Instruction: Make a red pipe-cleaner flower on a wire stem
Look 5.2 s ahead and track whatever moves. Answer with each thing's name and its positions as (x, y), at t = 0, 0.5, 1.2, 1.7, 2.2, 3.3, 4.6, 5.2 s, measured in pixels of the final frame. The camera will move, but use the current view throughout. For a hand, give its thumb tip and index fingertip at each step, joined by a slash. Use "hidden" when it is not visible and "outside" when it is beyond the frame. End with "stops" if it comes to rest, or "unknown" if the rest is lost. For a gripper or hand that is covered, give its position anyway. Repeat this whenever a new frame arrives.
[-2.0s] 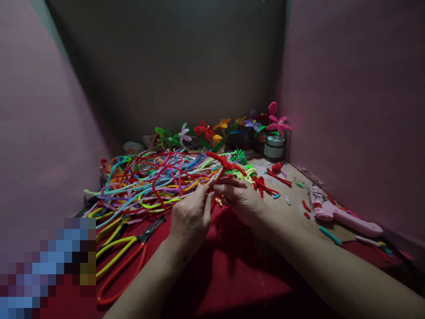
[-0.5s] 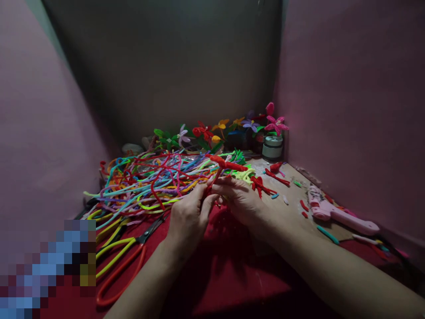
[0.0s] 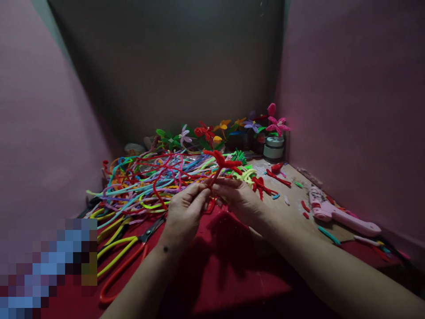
left hand: (211, 190)/(212, 198) (212, 191)/(215, 197) (212, 189)/(210, 201) (213, 192)/(217, 201) (211, 194)/(214, 190) (215, 187)/(216, 193) (206, 180)/(209, 199) (207, 192)/(229, 194)
right hand: (214, 188)/(209, 182) (214, 189)/(208, 187) (213, 190)/(207, 186) (218, 190)/(212, 186) (217, 188)/(214, 183) (219, 185)/(217, 180) (223, 178)/(216, 175) (225, 178)/(217, 174)

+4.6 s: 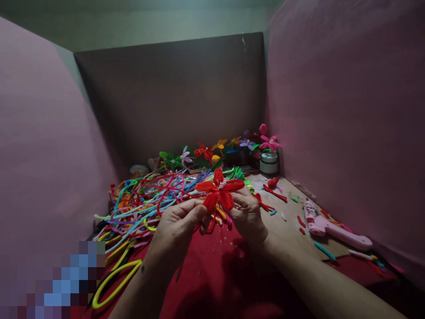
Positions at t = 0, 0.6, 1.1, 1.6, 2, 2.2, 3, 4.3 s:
red pipe-cleaner flower on a wire stem: (218, 191) (218, 192) (217, 194) (218, 195) (216, 200) (215, 200) (214, 198) (211, 198)
left hand: (204, 206)/(208, 222) (205, 218)/(225, 217) (232, 212)/(239, 214) (227, 218)/(226, 226) (199, 193)/(203, 205) (203, 195)/(199, 209) (190, 186)/(189, 199) (194, 191)/(196, 199)
right hand: (220, 200)/(214, 198) (222, 200)/(215, 197) (221, 204)/(216, 200) (220, 204)/(215, 203) (218, 207)/(213, 206) (218, 209)/(212, 206) (218, 207)/(211, 206) (215, 209)/(211, 211)

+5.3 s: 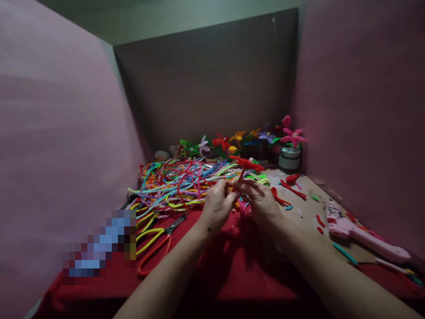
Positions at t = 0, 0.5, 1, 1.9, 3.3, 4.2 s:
left hand: (241, 192)/(238, 190) (235, 190)/(241, 193) (233, 192)/(234, 195) (231, 190)/(236, 195) (232, 190)/(233, 196) (234, 191)/(235, 199)
right hand: (239, 184)/(238, 184) (238, 187)/(236, 184) (235, 189)/(234, 186) (230, 190)/(230, 188) (232, 188)/(231, 187) (234, 188)/(233, 186)

